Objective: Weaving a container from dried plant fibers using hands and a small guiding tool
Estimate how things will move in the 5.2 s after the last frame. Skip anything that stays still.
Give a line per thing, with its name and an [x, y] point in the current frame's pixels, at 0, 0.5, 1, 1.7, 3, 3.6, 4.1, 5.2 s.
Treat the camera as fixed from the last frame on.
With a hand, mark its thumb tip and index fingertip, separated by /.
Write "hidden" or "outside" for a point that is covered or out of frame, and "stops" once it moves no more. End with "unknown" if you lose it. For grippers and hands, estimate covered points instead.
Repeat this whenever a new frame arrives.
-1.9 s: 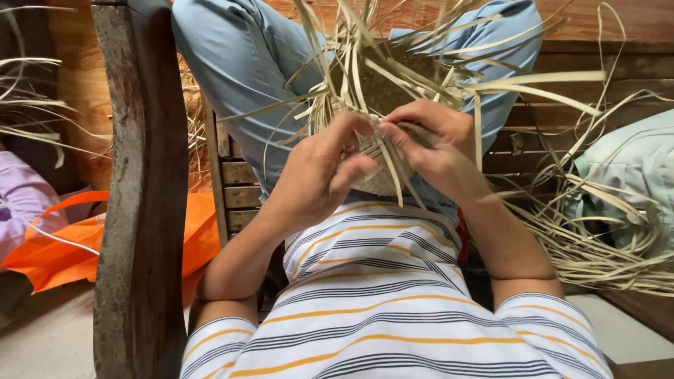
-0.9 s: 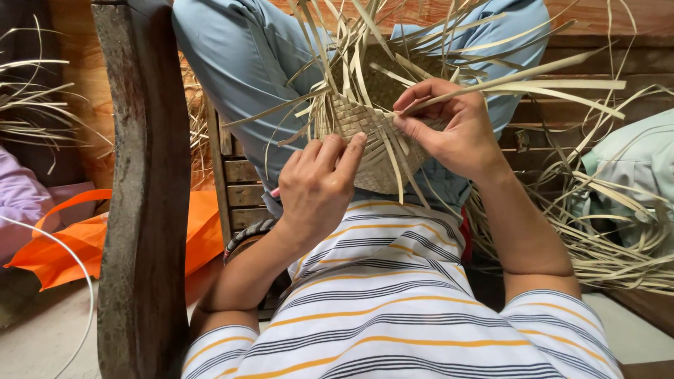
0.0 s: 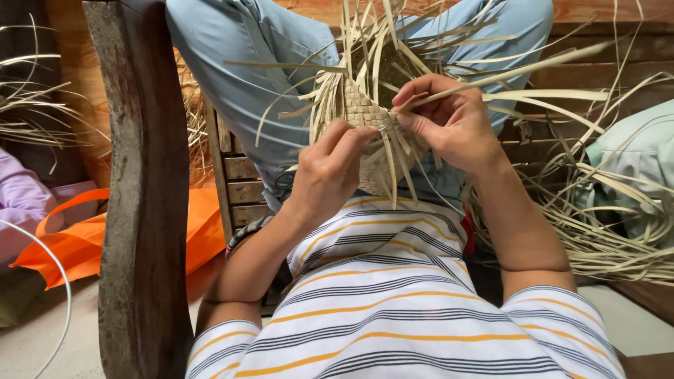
partly woven plant-fiber basket: [379, 128] [383, 127] [358, 126] [353, 117] [354, 127] [344, 129] [355, 126] [366, 123]
small pink-handled guiding tool: [281, 172] [284, 162] [280, 158] [290, 138] [280, 143] [258, 139] [287, 101] [259, 113]
left hand: [359, 139]/[371, 129] [346, 127]/[361, 122] [345, 128]/[356, 121] [361, 140]/[362, 144] [345, 122]/[347, 120] [327, 130]/[332, 120] [356, 100]/[360, 101] [356, 108]/[356, 84]
right hand: [394, 115]/[396, 104] [450, 160]/[411, 114] [389, 115]/[383, 116] [386, 137]/[387, 140] [394, 108]/[397, 107] [373, 117]/[382, 123] [381, 112]/[380, 101] [380, 105]/[384, 71]

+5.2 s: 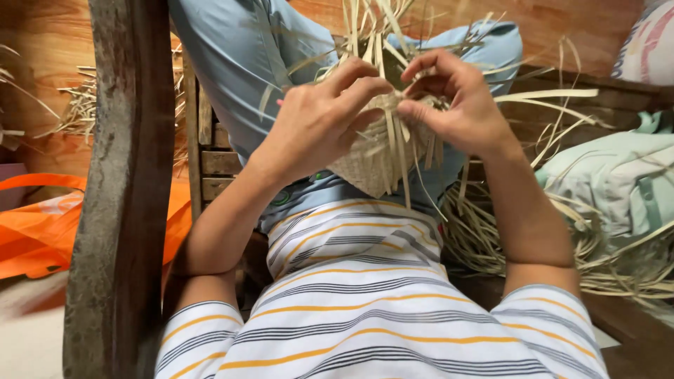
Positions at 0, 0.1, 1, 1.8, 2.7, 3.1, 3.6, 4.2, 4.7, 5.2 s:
partly woven plant-fiber basket: [384, 126] [386, 125] [400, 127] [388, 127] [382, 125] [385, 126] [389, 125] [391, 122] [393, 118] [398, 111]
small pink-handled guiding tool: [281, 103] [282, 99] [309, 90] [289, 123] [233, 176] hidden hidden hidden [296, 129] [295, 120]
left hand: [378, 110]/[385, 87] [375, 108]/[384, 95] [388, 132]/[397, 109] [365, 140]/[361, 142] [245, 152]/[250, 144] [244, 168]/[252, 171] [260, 135]/[266, 131] [353, 110]/[362, 102] [376, 106]/[384, 104] [374, 92]/[378, 96]
right hand: [397, 110]/[405, 80] [400, 105]/[413, 73] [404, 111]/[409, 81] [402, 127]/[408, 106] [404, 119]/[402, 114] [411, 114]/[404, 101] [405, 109]/[406, 102] [404, 91]/[406, 84] [408, 95]/[417, 73] [417, 82]/[437, 58]

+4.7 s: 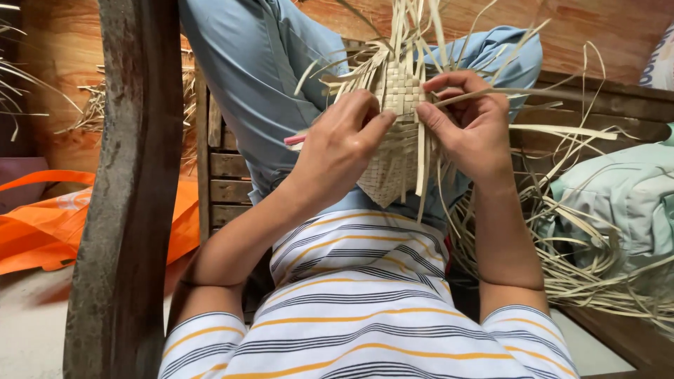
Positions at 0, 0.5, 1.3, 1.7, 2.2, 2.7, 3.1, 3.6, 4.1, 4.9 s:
partly woven plant-fiber basket: [398, 128] [403, 123] [395, 122] [398, 124] [410, 128] [395, 138] [387, 138] [376, 138] [372, 138] [368, 138]
small pink-handled guiding tool: [298, 138] [296, 130] [291, 134] [301, 122] [312, 133] [299, 157] [293, 154] [282, 155] [274, 156] [252, 110]
left hand: [380, 117]/[388, 115] [378, 103]/[382, 108] [379, 108]/[375, 116] [384, 102]/[392, 103] [389, 116]/[398, 115] [355, 142]/[381, 138] [351, 141]/[376, 132] [329, 150]/[365, 132] [322, 149]/[361, 134] [351, 104]/[354, 91]
right hand: [415, 105]/[425, 83] [424, 92]/[446, 68] [419, 94]/[443, 78] [422, 98]/[444, 87] [514, 95]/[487, 87] [418, 146]/[431, 151] [409, 141]/[415, 146] [393, 133]/[405, 137] [377, 129]/[400, 135] [371, 118]/[384, 116]

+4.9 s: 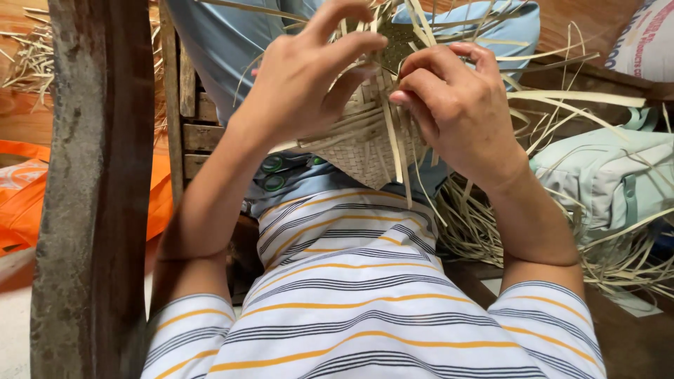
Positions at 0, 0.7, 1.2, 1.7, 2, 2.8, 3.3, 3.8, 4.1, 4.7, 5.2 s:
partly woven plant-fiber basket: [385, 111] [385, 113] [392, 112] [388, 115] [388, 118] [404, 121] [422, 121] [411, 122] [419, 123] [419, 114] [433, 128]
small pink-handled guiding tool: [256, 73] [380, 78] [322, 111] [267, 144] hidden hidden hidden hidden hidden hidden hidden
left hand: [371, 70]/[376, 56] [372, 83]/[365, 91] [346, 98]/[347, 95] [347, 149]/[354, 127] [363, 119]/[354, 123] [377, 136]/[365, 133] [373, 141]/[364, 135] [321, 123]/[322, 129] [286, 119]/[280, 127] [270, 101]/[265, 109] [421, 143]/[426, 115]
right hand: [392, 88]/[404, 87] [375, 100]/[392, 99] [395, 105]/[426, 35] [403, 105]/[406, 54] [404, 110]/[406, 67] [408, 126]/[426, 93] [405, 132]/[422, 113] [409, 140]/[409, 130] [420, 131]/[417, 121] [429, 114]/[443, 67] [434, 143]/[445, 83]

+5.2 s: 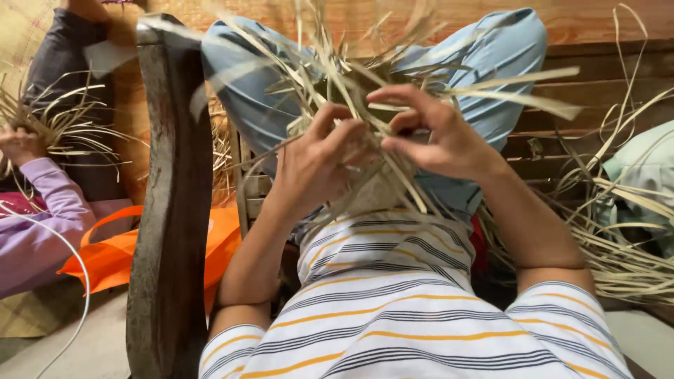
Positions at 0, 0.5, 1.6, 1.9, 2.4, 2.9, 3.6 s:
partly woven plant-fiber basket: [374, 137] [390, 128] [408, 124] [391, 137] [380, 152] [377, 145] [374, 138]
green and black scissors: hidden hidden [296, 217] [294, 306] [358, 114] [290, 133] [312, 195]
left hand: [371, 151]/[360, 128] [309, 187]/[300, 190] [288, 233]/[282, 212] [240, 326]/[275, 290] [359, 155]/[351, 98] [288, 177]/[278, 138] [315, 225]/[292, 206]
right hand: [383, 149]/[369, 101] [410, 128]/[421, 100] [355, 183]/[339, 181] [413, 110]/[407, 97] [390, 105]/[383, 111] [423, 79]/[415, 80] [408, 124]/[407, 105]

